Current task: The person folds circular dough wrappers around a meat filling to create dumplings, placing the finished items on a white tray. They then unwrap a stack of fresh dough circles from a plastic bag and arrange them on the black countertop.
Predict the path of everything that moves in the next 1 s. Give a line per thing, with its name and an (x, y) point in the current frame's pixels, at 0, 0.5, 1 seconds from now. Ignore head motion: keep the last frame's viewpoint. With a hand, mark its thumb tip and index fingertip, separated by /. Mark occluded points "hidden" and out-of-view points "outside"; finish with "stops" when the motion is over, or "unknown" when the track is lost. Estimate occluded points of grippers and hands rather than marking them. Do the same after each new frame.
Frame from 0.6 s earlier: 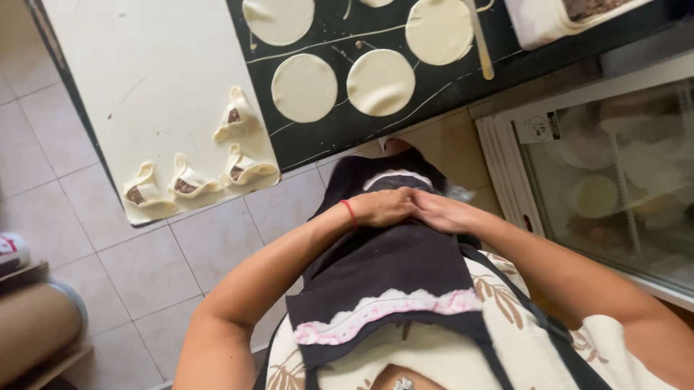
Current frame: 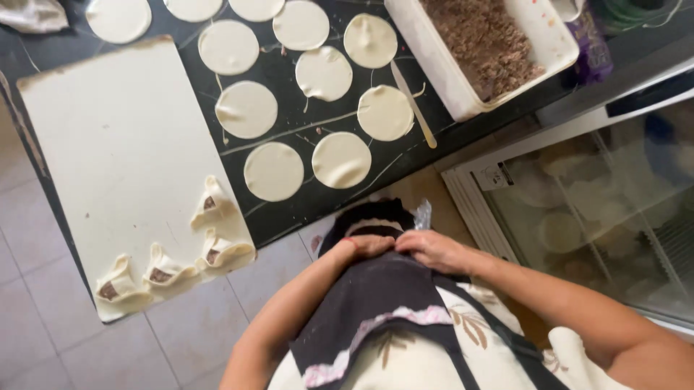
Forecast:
crumpled clear plastic wrap: (423, 214) (430, 178) (412, 189)
left hand: (405, 237)/(402, 239) (394, 206)/(402, 200) (412, 213)/(416, 213)
right hand: (413, 249)/(396, 246) (412, 215)/(407, 211) (442, 217)/(428, 215)

